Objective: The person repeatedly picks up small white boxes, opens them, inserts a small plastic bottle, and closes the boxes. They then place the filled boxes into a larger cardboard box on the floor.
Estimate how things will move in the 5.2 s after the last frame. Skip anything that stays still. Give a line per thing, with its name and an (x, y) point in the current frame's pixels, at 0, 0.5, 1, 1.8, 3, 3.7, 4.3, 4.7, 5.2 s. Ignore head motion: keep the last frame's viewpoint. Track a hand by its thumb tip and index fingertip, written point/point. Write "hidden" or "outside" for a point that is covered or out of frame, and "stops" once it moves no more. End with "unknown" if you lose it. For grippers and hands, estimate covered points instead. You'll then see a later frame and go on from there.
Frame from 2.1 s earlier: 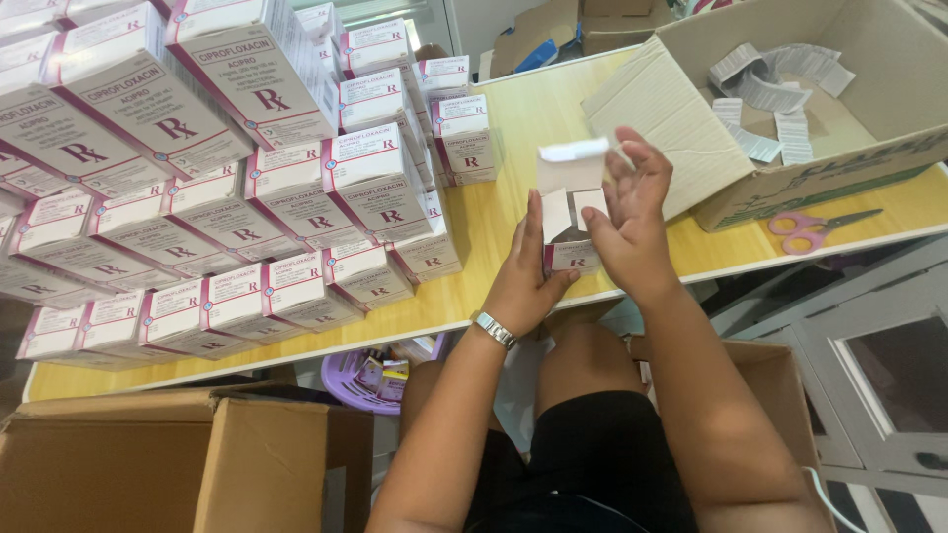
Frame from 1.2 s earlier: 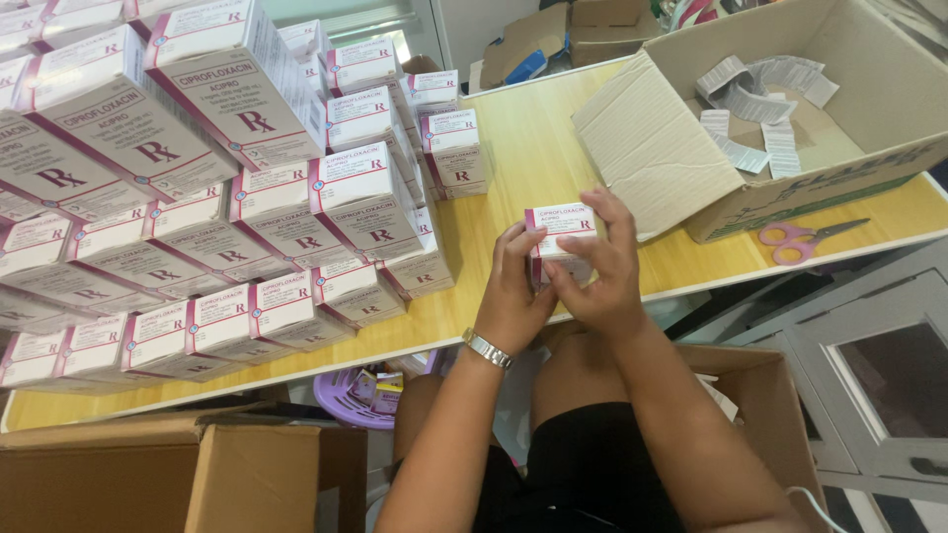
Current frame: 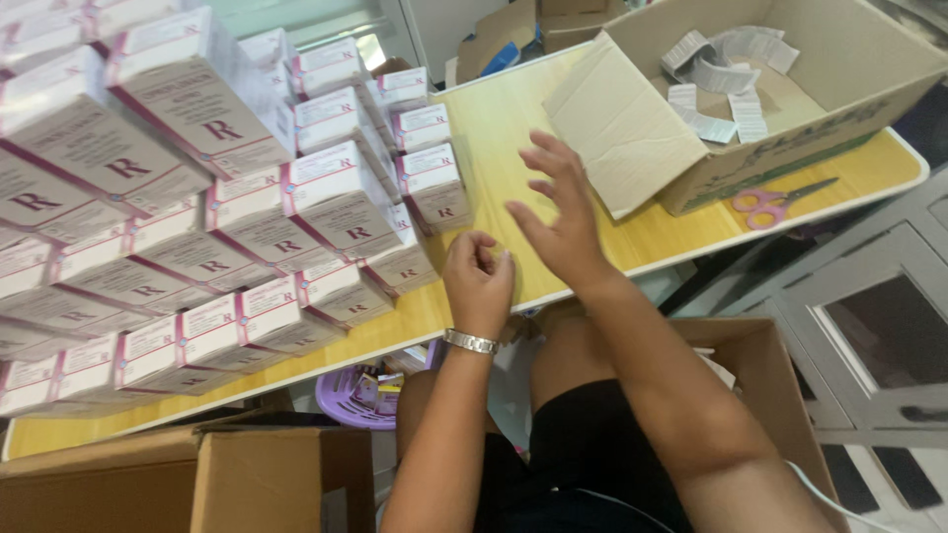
small white and pink medicine box: hidden hidden hidden hidden hidden (735, 356) (627, 389) (623, 402) (604, 392)
left hand: (504, 254)/(490, 247) (710, 365)/(717, 337) (653, 341)/(651, 343) (669, 354)/(667, 349) (677, 361)/(676, 357) (687, 322)/(693, 326) (649, 423)/(583, 363) (620, 430)/(600, 413) (605, 434)/(588, 433)
right hand: (515, 208)/(526, 161) (718, 323)/(724, 319) (717, 399)/(726, 391) (692, 367)/(711, 361) (682, 348)/(682, 347) (743, 416)/(755, 399) (645, 430)/(656, 346) (651, 455)/(651, 397) (645, 436)/(640, 412)

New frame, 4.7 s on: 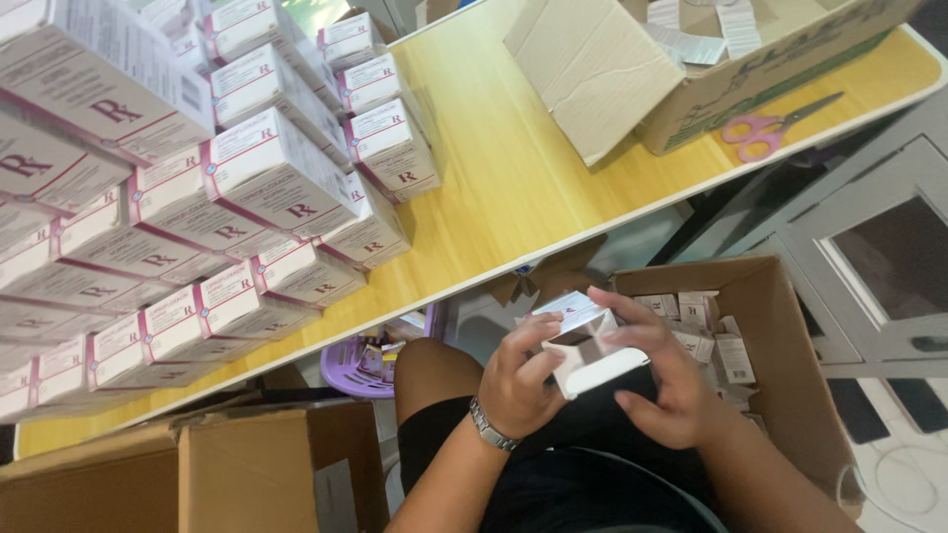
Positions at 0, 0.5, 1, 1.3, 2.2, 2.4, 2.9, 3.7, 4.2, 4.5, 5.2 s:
small white and pink medicine box: (584, 342) (564, 335) (567, 348) (560, 344) (507, 319) (507, 309) (470, 231) (477, 202) (484, 196) (469, 190) (451, 180)
curled printed paper leaflet: hidden hidden hidden hidden hidden hidden hidden hidden hidden outside (447, 170)
left hand: (586, 369)/(561, 354) (570, 374)/(550, 375) (581, 379)/(579, 385) (562, 363)/(527, 326) (505, 351)/(448, 272) (511, 328)/(465, 260) (433, 228)/(413, 220) (458, 230)/(398, 193) (519, 237)/(422, 198) (487, 219)/(419, 191) (486, 230)/(399, 164)
right hand: (611, 390)/(606, 333) (604, 372)/(597, 350) (601, 345)/(602, 344) (603, 303)/(578, 287) (549, 346)/(499, 279) (539, 332)/(482, 284) (469, 359)/(456, 349) outside (684, 102)/(680, 70) (675, 7)/outside (485, 123)/(459, 120)

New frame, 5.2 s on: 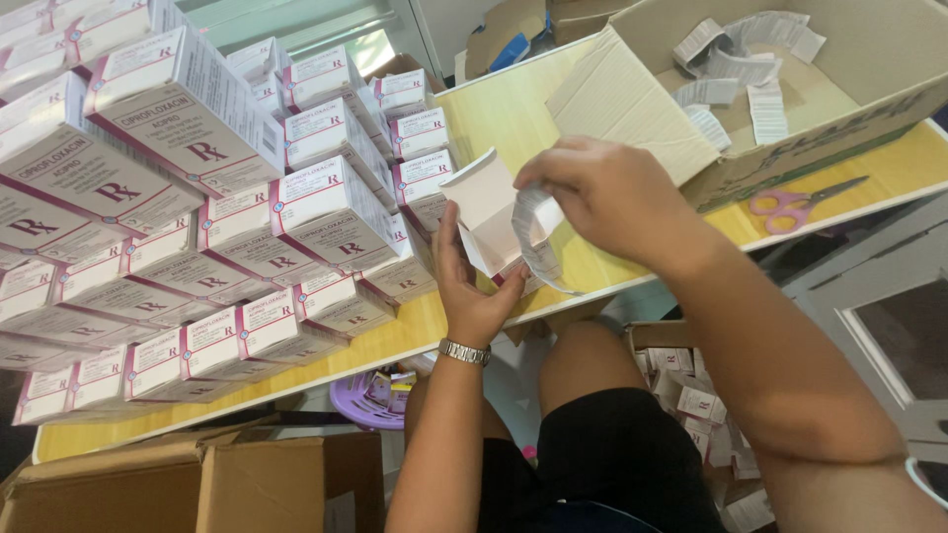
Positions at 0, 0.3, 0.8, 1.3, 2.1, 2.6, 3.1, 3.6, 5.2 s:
small white and pink medicine box: (501, 225) (500, 234) (509, 229) (510, 224) (503, 230) (511, 224) (529, 225) stops
curled printed paper leaflet: (533, 237) (494, 227) (511, 227) (515, 217) (505, 234) (506, 225) (525, 217) stops
left hand: (525, 272)/(451, 204) (527, 269)/(452, 221) (531, 271)/(478, 236) (525, 271)/(459, 232) (525, 266)/(456, 228) (529, 269)/(467, 220) (277, 484)/(183, 509) outside/(29, 466) outside/(322, 420)
right hand: (542, 180)/(520, 176) (527, 188)/(520, 182) (536, 203)/(540, 204) (499, 280)/(503, 252) (516, 250)/(508, 225) (522, 241)/(505, 202) (365, 400)/(368, 390) outside (420, 441)/(375, 393)

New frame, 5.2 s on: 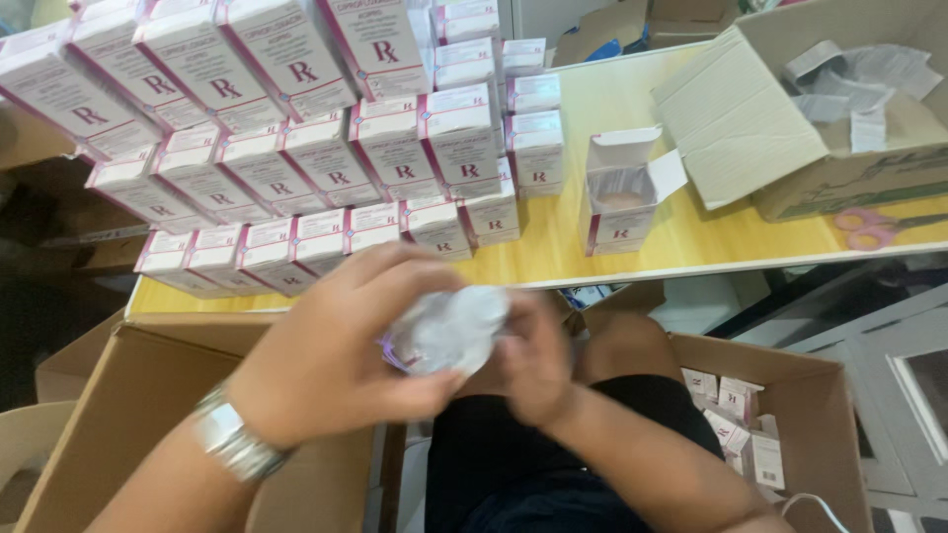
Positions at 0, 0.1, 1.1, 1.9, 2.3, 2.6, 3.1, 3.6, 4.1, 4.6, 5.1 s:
small white and pink medicine box: (622, 200) (622, 200) (609, 204) (611, 206) (612, 208) (606, 210) (567, 201) (537, 180) (531, 199) stops
small clear plastic bottle: (441, 332) (551, 282) (626, 182) hidden hidden hidden hidden hidden hidden hidden hidden
open cardboard box with blue and green print: (829, 116) (829, 116) (829, 116) (829, 116) (829, 116) (829, 116) (829, 116) (829, 116) (858, 119) (813, 87) (692, 175)
left hand: (448, 383)/(448, 284) (553, 329)/(542, 225) (623, 248)/(573, 177) (619, 242)/(599, 180) (616, 237)/(566, 166) (612, 239)/(579, 170) (572, 238)/(564, 206) (568, 259)/(549, 211) (675, 292)/(663, 234) (693, 301)/(688, 243) (638, 329)/(639, 287)
right hand: (502, 341)/(465, 298) (579, 327)/(588, 234) (611, 187)/(622, 158) (632, 198)/(638, 171) (634, 199)/(635, 154) (616, 210)/(614, 197) (571, 224)/(567, 195) (556, 210)/(552, 162) (773, 207)/(822, 144) (791, 216)/(799, 204) (820, 182)/(851, 141)

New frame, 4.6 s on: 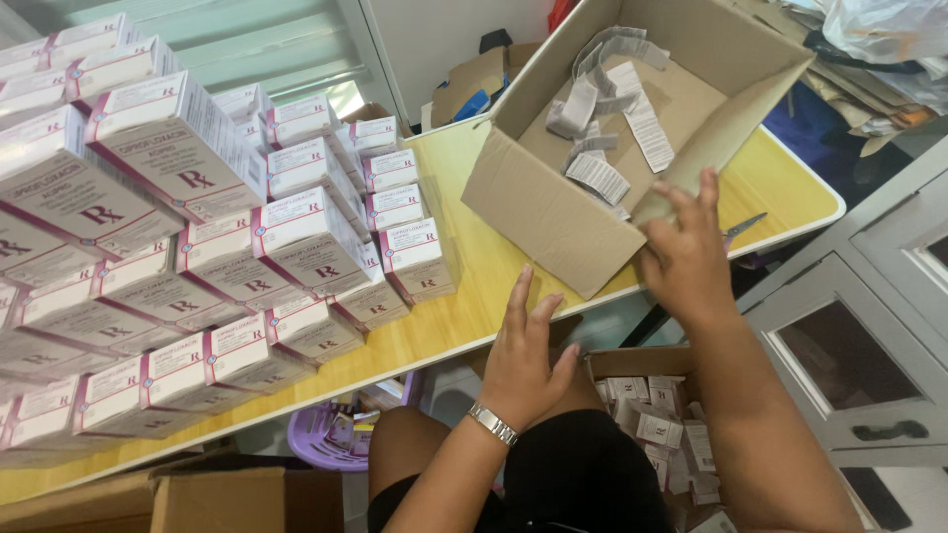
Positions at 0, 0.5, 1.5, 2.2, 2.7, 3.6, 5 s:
small white and pink medicine box: hidden hidden hidden hidden (624, 390) (544, 363) (551, 417)
open cardboard box with blue and green print: (637, 126) (563, 214) stops
left hand: (576, 349)/(554, 296) (519, 400)/(506, 363) (629, 388)/(631, 369) (619, 378)/(616, 376) (625, 374)/(621, 370) (554, 402)/(558, 361) (551, 442)/(518, 388)
right hand: (644, 246)/(647, 236) (638, 233)/(649, 196) (678, 403)/(678, 390) (622, 439)/(625, 415) (625, 409)/(635, 390) (647, 397)/(664, 343) (569, 393)/(542, 380)

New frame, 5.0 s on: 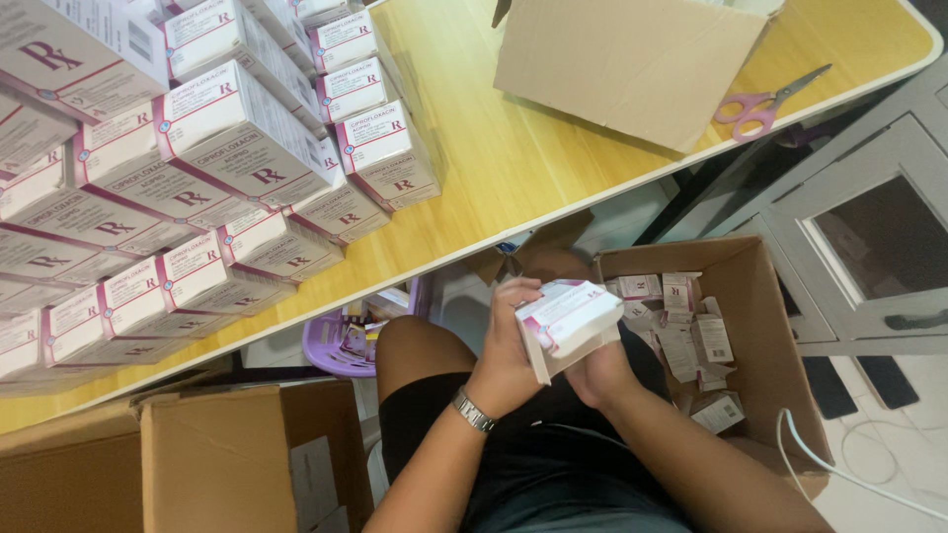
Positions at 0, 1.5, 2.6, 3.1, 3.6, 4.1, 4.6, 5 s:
small white and pink medicine box: (569, 326) (477, 162) (477, 162) (477, 162) (477, 162) (477, 162) (477, 167) (479, 171)
small clear plastic bottle: hidden hidden hidden hidden outside outside (489, 159) (474, 131)
left hand: (568, 352)/(533, 296) (383, 331)/(331, 327) outside outside outside outside/(160, 492) (474, 237)/(426, 157) (480, 199)/(418, 158)
right hand: (588, 300)/(558, 286) (466, 298)/(489, 212) outside outside outside (301, 524)/(229, 415) (482, 206)/(519, 108) (456, 173)/(487, 87)

